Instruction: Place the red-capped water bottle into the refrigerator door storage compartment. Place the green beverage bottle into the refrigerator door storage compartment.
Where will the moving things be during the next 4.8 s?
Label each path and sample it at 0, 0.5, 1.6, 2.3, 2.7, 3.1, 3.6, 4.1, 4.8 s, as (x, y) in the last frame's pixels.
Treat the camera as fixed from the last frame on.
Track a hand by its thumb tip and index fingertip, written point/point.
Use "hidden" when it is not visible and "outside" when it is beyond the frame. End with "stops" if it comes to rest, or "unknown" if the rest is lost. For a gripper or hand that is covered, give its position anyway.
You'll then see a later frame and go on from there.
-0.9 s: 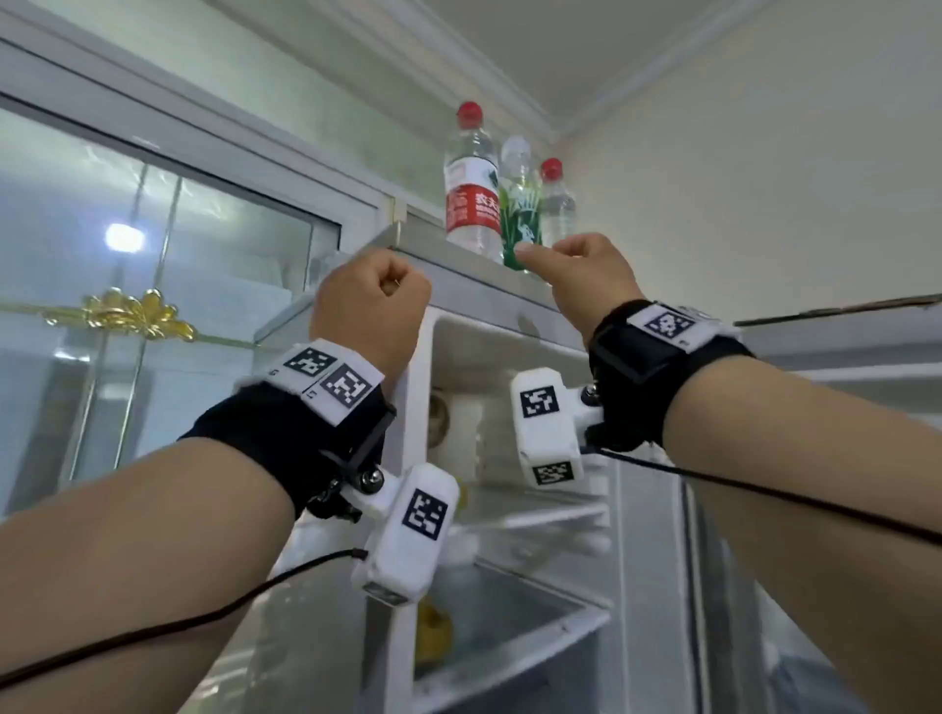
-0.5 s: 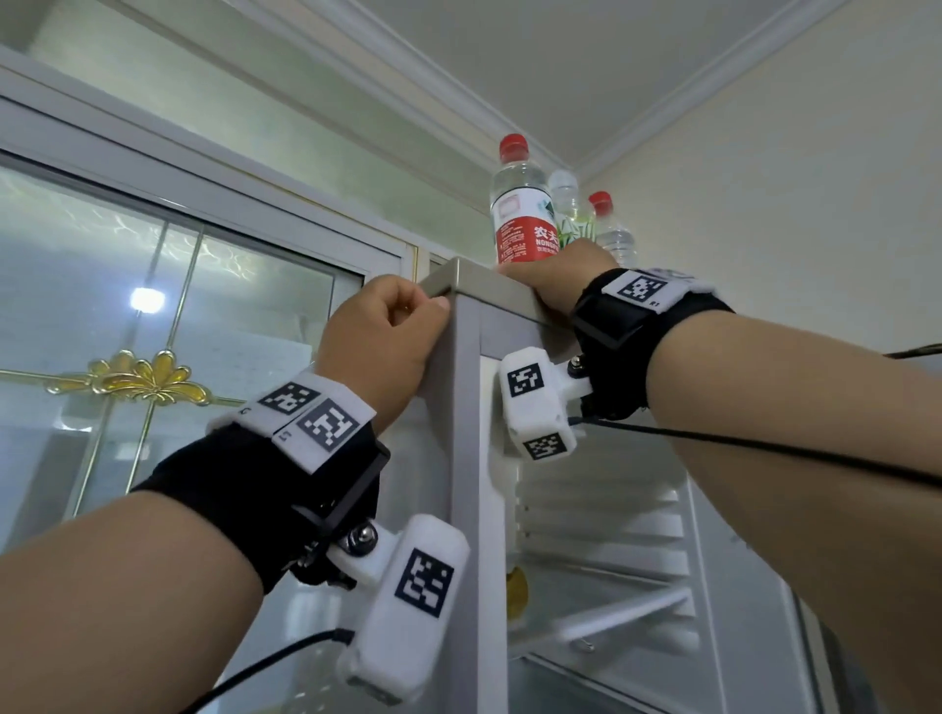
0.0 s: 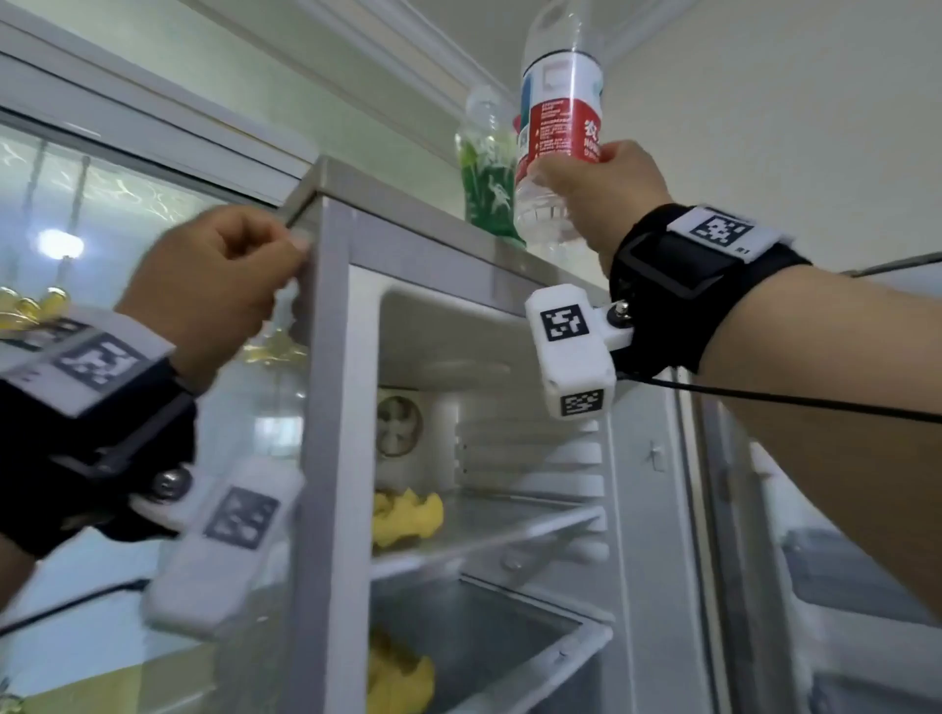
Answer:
red-capped water bottle with red and white label: (559, 118) (850, 322) (854, 476) hidden hidden hidden hidden (861, 501) (861, 501)
green beverage bottle: (489, 165) (489, 165) (489, 165) (489, 165) (482, 164) (518, 142) (835, 234) outside (930, 481)
left hand: (307, 234)/(301, 262) (546, 218)/(517, 263) (657, 432)/(647, 457) (497, 287)/(493, 289) (495, 280)/(488, 292) (508, 271)/(491, 268) (822, 375)/(764, 304) outside/(876, 473) (815, 532)/(767, 484)
right hand: (523, 162)/(557, 159) (768, 409)/(814, 364) (825, 494)/(880, 436) (473, 205)/(499, 214) (448, 228)/(491, 234) (492, 189)/(526, 186) (800, 328)/(820, 285) (935, 520)/outside (890, 454)/(941, 397)

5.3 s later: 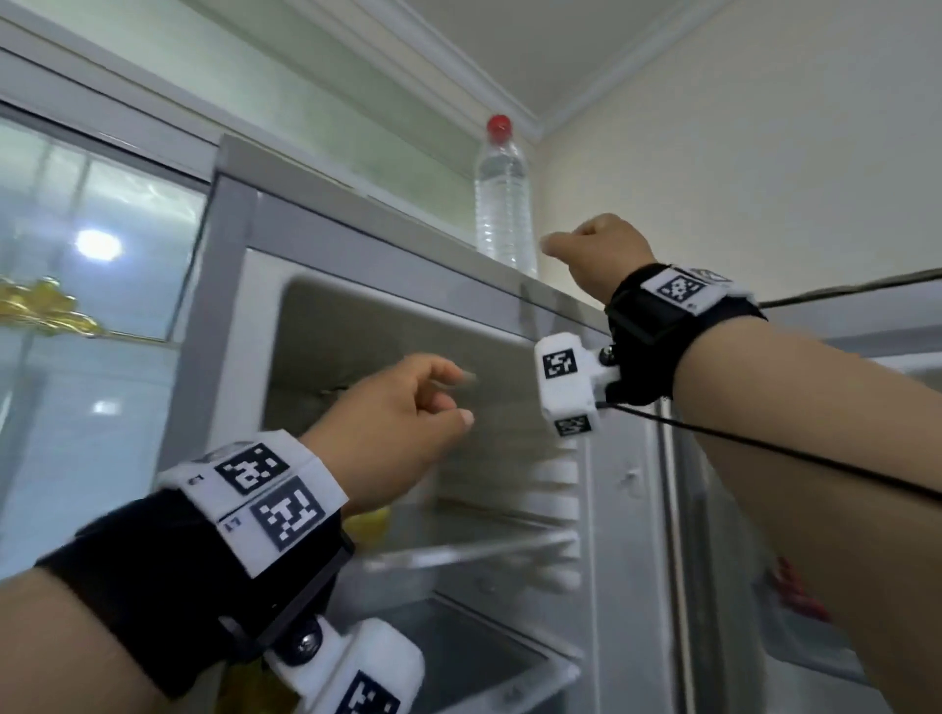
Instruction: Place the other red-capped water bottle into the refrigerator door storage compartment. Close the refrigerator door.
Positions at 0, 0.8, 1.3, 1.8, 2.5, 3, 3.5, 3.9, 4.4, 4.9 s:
clear unlabeled red-capped water bottle: (503, 202) (601, 164) outside outside outside outside outside outside hidden hidden
refrigerator door: (839, 655) (839, 655) (839, 655) (839, 655) (839, 655) (839, 655) hidden hidden outside outside
left hand: (480, 411)/(478, 375) (490, 370)/(481, 335) outside outside outside outside unknown
right hand: (541, 239)/(560, 253) (581, 232)/(630, 209) outside outside outside outside unknown

